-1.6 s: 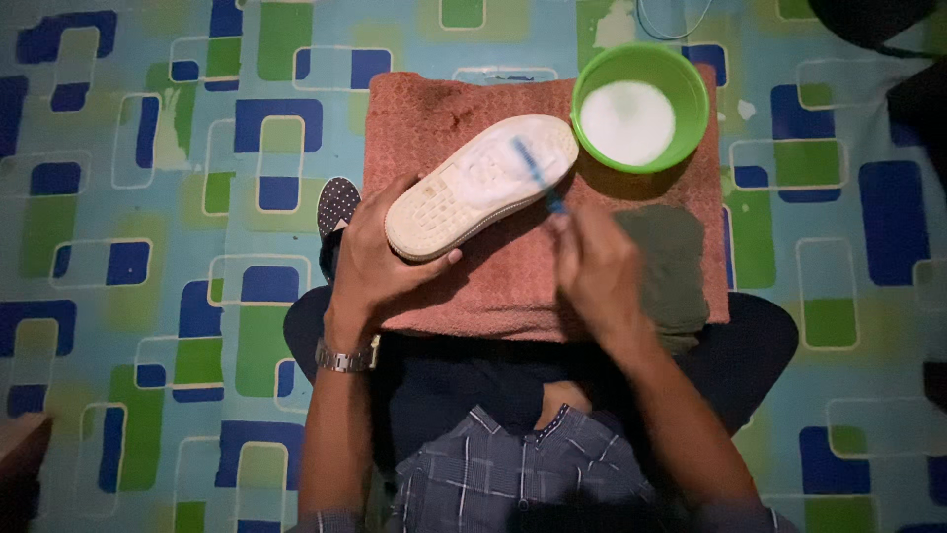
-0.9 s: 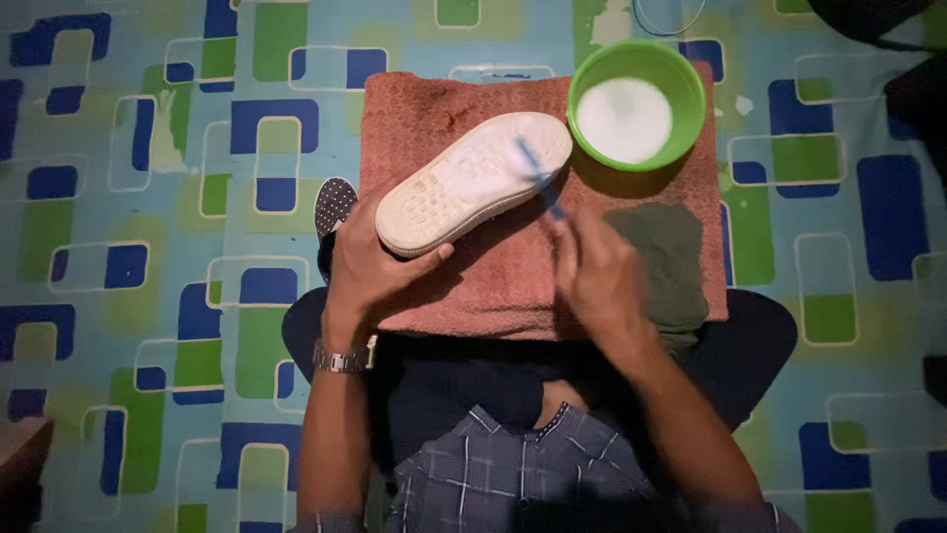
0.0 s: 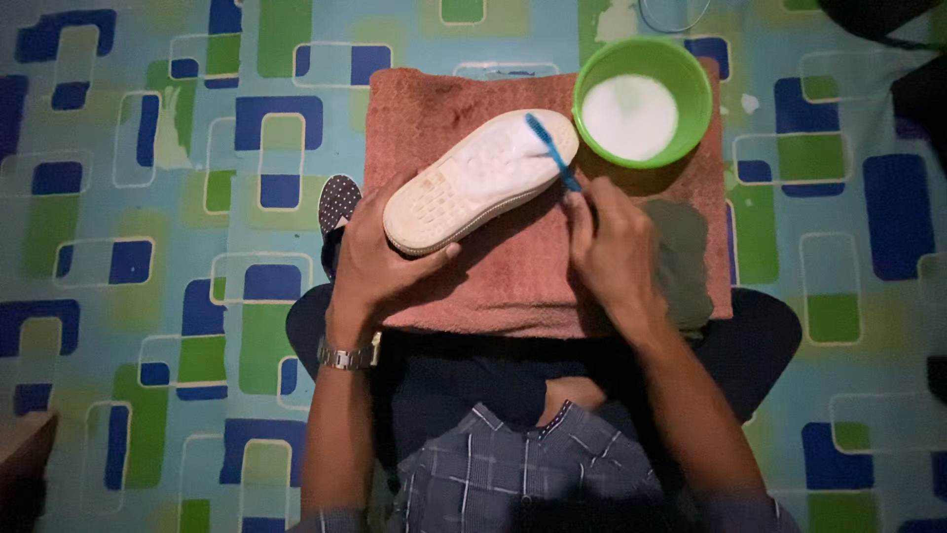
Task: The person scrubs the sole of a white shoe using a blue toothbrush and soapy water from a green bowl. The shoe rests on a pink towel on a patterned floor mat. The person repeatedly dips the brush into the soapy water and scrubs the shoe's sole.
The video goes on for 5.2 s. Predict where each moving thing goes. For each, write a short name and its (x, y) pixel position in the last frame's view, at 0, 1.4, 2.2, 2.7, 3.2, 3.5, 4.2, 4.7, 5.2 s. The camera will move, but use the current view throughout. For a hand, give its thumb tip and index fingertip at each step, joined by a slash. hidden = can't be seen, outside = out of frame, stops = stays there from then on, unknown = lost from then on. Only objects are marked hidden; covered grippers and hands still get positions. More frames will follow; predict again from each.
blue toothbrush: (556, 155) (566, 164) (517, 195) (527, 174) (515, 187) (527, 183) (553, 178) (531, 195) (559, 164)
right hand: (568, 203)/(572, 212) (580, 212)/(585, 216) (548, 232)/(547, 235) (540, 219)/(545, 227) (543, 225)/(543, 239) (556, 226)/(553, 238) (572, 220)/(572, 223) (555, 235)/(555, 240) (574, 214)/(576, 213)

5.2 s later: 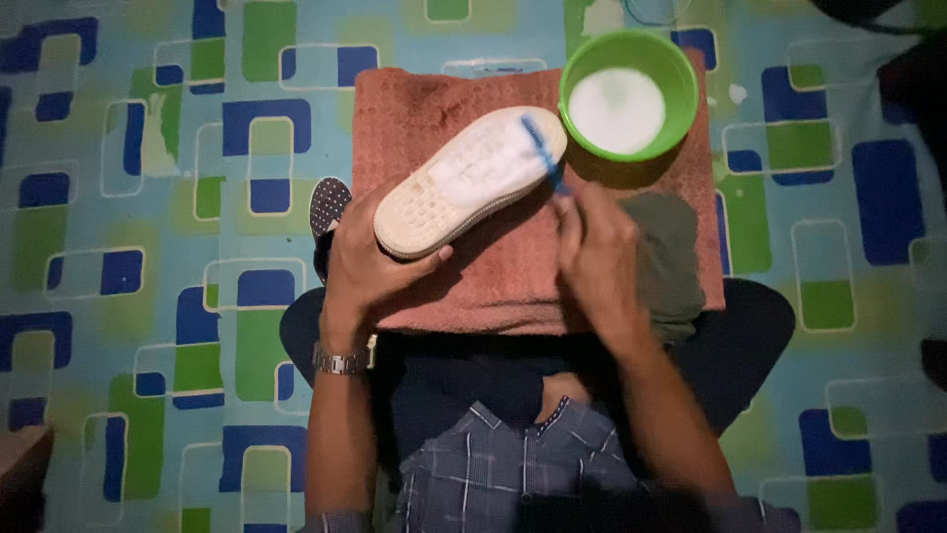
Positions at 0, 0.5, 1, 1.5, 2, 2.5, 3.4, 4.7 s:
blue toothbrush: (547, 157) (504, 186) (551, 153) (510, 189) (536, 180) (548, 161) (529, 179) (548, 168)
right hand: (564, 207)/(566, 206) (531, 224)/(534, 234) (561, 201)/(568, 212) (542, 229)/(542, 234) (561, 220)/(564, 227) (561, 207)/(570, 220) (557, 216)/(567, 231) (570, 209)/(579, 219)

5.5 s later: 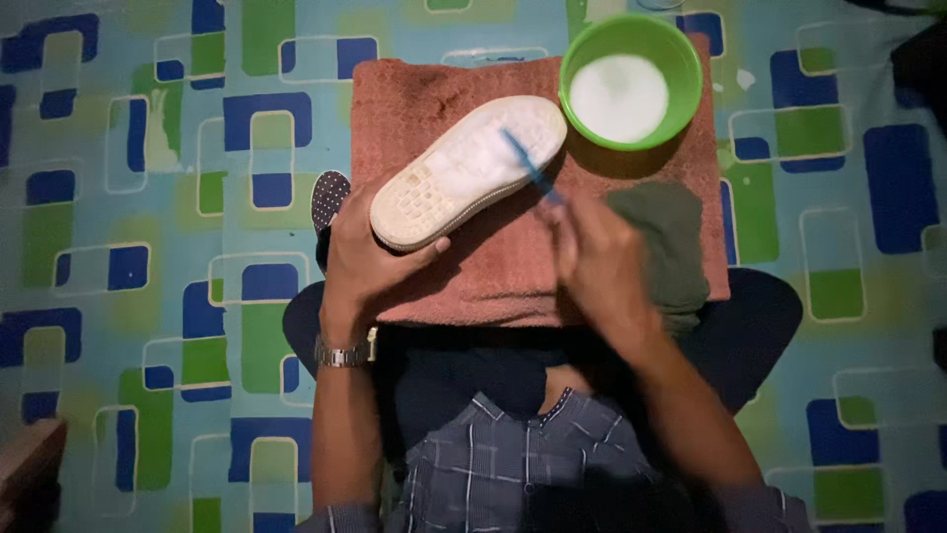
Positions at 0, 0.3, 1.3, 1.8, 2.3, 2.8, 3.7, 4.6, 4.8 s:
blue toothbrush: (534, 170) (537, 161) (546, 160) (566, 136) (525, 173) (562, 142) (540, 172) (539, 154) (548, 136)
right hand: (557, 211)/(558, 221) (557, 203)/(560, 215) (562, 206)/(565, 208) (580, 185)/(586, 190) (552, 215)/(557, 226) (575, 192)/(585, 201) (560, 217)/(566, 224) (559, 196)/(567, 202) (569, 192)/(569, 196)

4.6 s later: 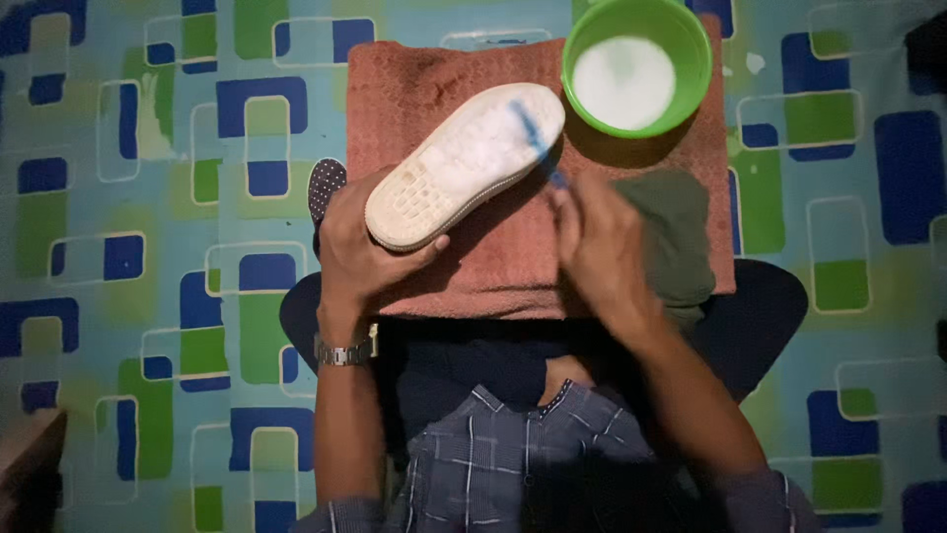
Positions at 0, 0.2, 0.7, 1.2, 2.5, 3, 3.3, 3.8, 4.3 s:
blue toothbrush: (542, 150) (551, 131) (524, 150) (531, 136) (502, 177) (571, 143) (559, 156) (526, 158) (520, 159)
right hand: (561, 194)/(570, 199) (572, 189)/(572, 193) (550, 190)/(557, 195) (549, 183)/(557, 193) (536, 212)/(542, 221) (584, 193)/(589, 203) (571, 215)/(579, 226) (552, 200)/(552, 204) (546, 209)/(547, 214)

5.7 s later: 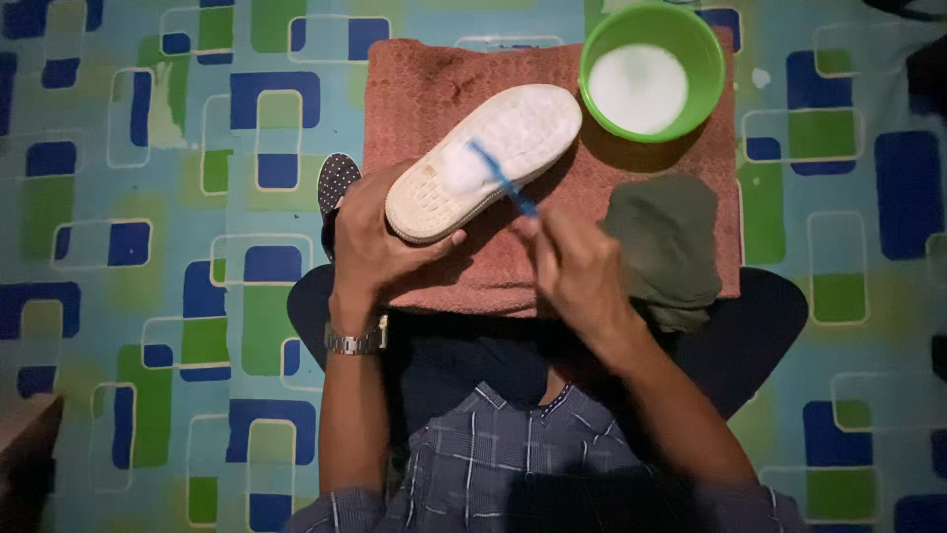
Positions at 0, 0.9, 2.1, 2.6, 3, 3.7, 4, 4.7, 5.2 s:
white-soled shoe: (484, 160) (488, 160) (489, 159) (486, 159) (487, 160) (496, 156) (501, 146) (491, 138) (493, 141)
blue toothbrush: (505, 181) (519, 182) (548, 151) (522, 178) (538, 162) (564, 143) (572, 132) (542, 142) (519, 154)
left hand: (464, 237)/(424, 173) (466, 239)/(425, 171) (466, 234)/(426, 168) (465, 235)/(425, 172) (469, 237)/(424, 166) (491, 226)/(444, 149) (502, 221)/(448, 146) (484, 221)/(426, 139) (485, 221)/(418, 135)
right hand: (539, 215)/(541, 230) (542, 225)/(542, 232) (561, 204)/(563, 212) (551, 216)/(551, 226) (562, 206)/(564, 212) (582, 193)/(585, 197) (592, 182)/(595, 188) (565, 192)/(576, 205) (540, 205)/(539, 210)

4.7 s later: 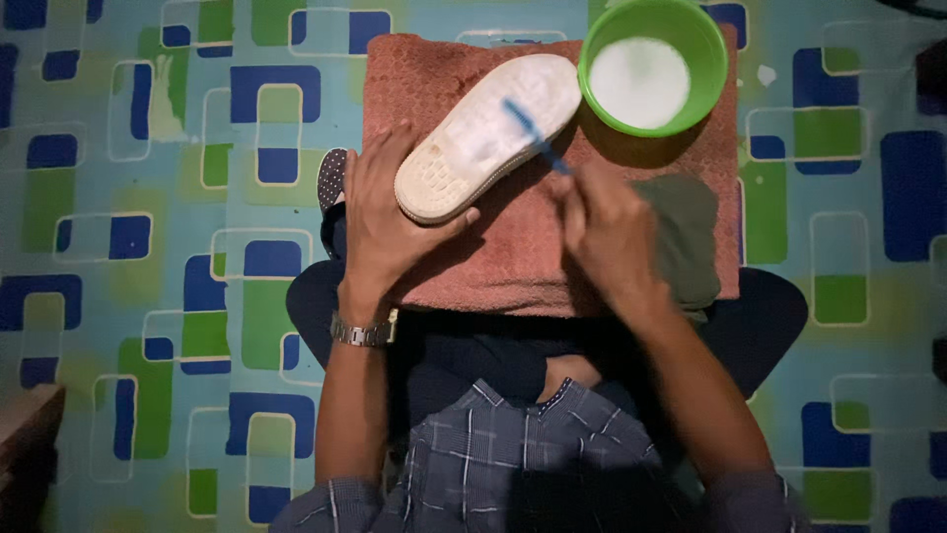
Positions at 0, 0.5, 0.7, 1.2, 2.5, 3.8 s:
blue toothbrush: (539, 141) (516, 153) (485, 181) (490, 171) (467, 206) (481, 186)
right hand: (562, 191)/(572, 204) (537, 204)/(535, 210) (514, 227)/(516, 232) (522, 211)/(529, 226) (505, 238)/(508, 250) (513, 230)/(513, 237)

